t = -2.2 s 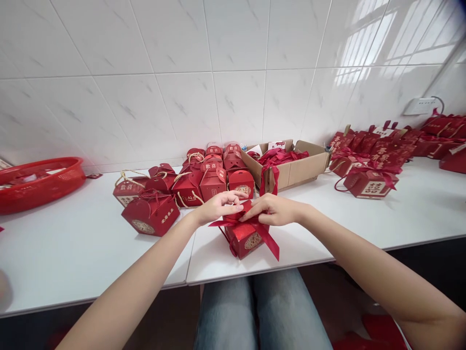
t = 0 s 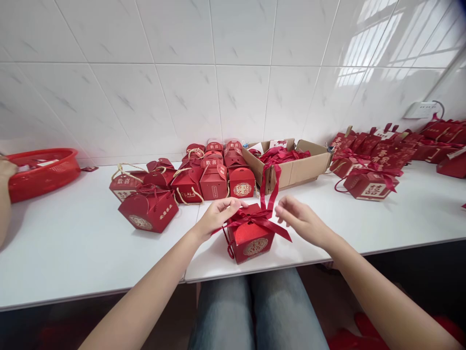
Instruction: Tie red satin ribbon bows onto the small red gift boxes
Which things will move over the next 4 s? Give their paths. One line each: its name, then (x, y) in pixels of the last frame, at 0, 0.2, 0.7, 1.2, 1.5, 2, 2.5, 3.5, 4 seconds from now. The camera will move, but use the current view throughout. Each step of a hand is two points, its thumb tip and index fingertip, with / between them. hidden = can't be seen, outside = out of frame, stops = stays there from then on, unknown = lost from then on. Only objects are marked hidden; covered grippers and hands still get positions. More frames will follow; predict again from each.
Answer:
red hexagonal gift box with round gold emblem: (250, 237) (250, 237) (248, 239) (247, 241) (248, 242) (247, 237) (246, 246) (375, 176) (375, 176)
red satin ribbon bow: (249, 218) (249, 219) (248, 218) (248, 221) (249, 223) (248, 220) (246, 231) (380, 164) (380, 164)
left hand: (242, 203)/(243, 211) (243, 207)/(238, 217) (245, 214)/(242, 212) (249, 220)/(244, 214) (249, 224)/(241, 219) (230, 209)/(228, 198) (207, 244)/(207, 231) unknown
right hand: (275, 208)/(280, 214) (271, 233)/(281, 231) (262, 220)/(256, 217) (256, 223)/(246, 226) (257, 224)/(246, 228) (284, 225)/(264, 193) (258, 272)/(253, 206) (328, 216)/(343, 211) (330, 215)/(343, 211)

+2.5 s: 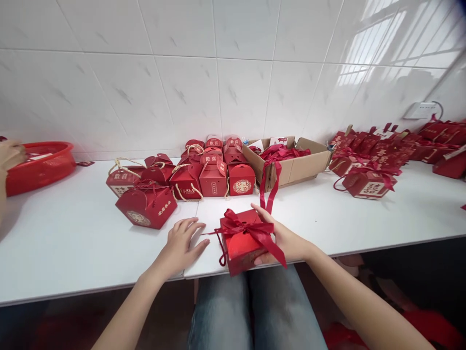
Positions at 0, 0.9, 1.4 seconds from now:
red hexagonal gift box with round gold emblem: (246, 243) (375, 175) (375, 175)
red satin ribbon bow: (246, 227) (380, 163) (380, 163)
right hand: (258, 268)/(253, 203) (327, 214)/(341, 209) (328, 213)/(342, 209)

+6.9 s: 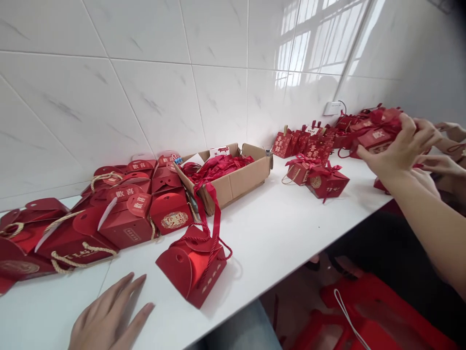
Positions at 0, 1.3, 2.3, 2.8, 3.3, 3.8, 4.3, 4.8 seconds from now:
red gift box with petal flaps and cord handle: (193, 266) (193, 266) (193, 266) (193, 266) (173, 263) (166, 269) stops
long red satin ribbon: (213, 214) (213, 214) (213, 214) (213, 214) (213, 214) (213, 214) (213, 214) (200, 267)
right hand: (354, 147)/(398, 120) (286, 218)/(292, 210) (210, 289)/(210, 267) (210, 290)/(210, 267) (209, 290)/(209, 267) (209, 290)/(209, 266) (210, 290)/(209, 267) (206, 322)/(202, 302)

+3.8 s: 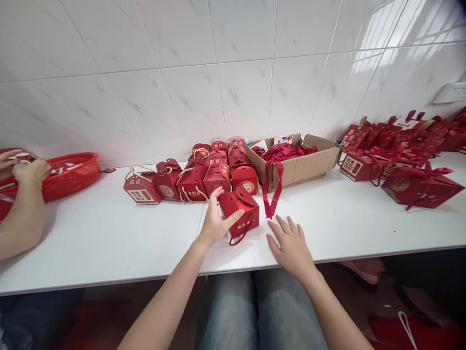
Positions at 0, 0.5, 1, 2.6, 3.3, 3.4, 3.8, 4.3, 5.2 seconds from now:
red gift box with petal flaps and cord handle: (240, 212) (241, 211) (241, 212) (244, 219) (246, 229) (246, 229) (246, 231) (242, 235) (242, 235)
long red satin ribbon: (271, 198) (271, 198) (269, 215) hidden (287, 253) (287, 253) (285, 248) (263, 224) (259, 215)
left hand: (241, 210)/(222, 187) (242, 227)/(219, 189) (242, 227)/(223, 194) (240, 234)/(224, 195) (246, 218)/(255, 209) (247, 217)/(256, 207) (248, 209)/(253, 210) (243, 188)/(244, 192) (230, 208)/(225, 204)
right hand: (270, 235)/(269, 222) (271, 235)/(269, 222) (270, 250)/(266, 240) unknown

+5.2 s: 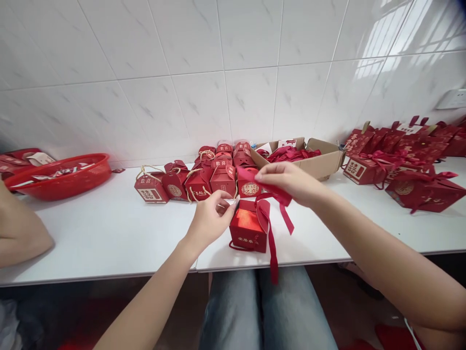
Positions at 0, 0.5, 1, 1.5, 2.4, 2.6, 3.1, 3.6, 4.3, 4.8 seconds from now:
long red satin ribbon: (266, 212) (261, 215) (260, 215) (258, 210) (258, 207) (258, 206) (256, 202) (255, 203) (255, 200) (257, 180)
left hand: (238, 204)/(233, 201) (231, 201)/(227, 199) (229, 202)/(227, 198) (233, 191)/(229, 200) (184, 152)/(183, 155) (191, 145)/(191, 148) (226, 149)/(217, 144) (224, 144)/(215, 140) (230, 135)/(223, 126) (259, 126)/(255, 124)
right hand: (256, 177)/(262, 184) (246, 207)/(258, 208) (243, 204)/(253, 207) (246, 192)/(253, 198) (310, 191)/(302, 196) (302, 168)/(295, 175) (280, 161)/(288, 154) (298, 134)/(295, 138) (285, 129)/(283, 136) (263, 134)/(258, 135)

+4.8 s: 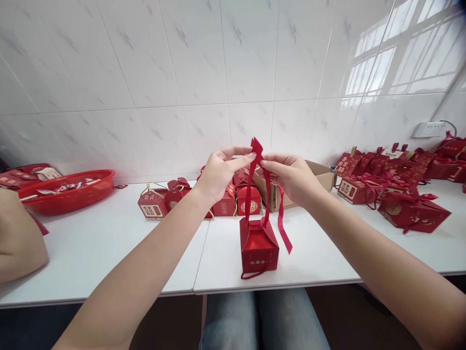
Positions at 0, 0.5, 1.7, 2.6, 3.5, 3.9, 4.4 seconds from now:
long red satin ribbon: (256, 199) (258, 189) (255, 191) (258, 227) (259, 232) (262, 227) (265, 218)
left hand: (258, 156)/(255, 153) (260, 160)/(256, 160) (247, 172)/(248, 161) (194, 239)/(199, 229) (248, 225)/(231, 234) (251, 222)/(247, 217) (266, 211)/(263, 217)
right hand: (261, 162)/(257, 162) (261, 155)/(260, 159) (268, 162)/(262, 167) (332, 229)/(334, 228) (277, 231)/(288, 243) (286, 231)/(276, 226) (262, 219)/(264, 216)

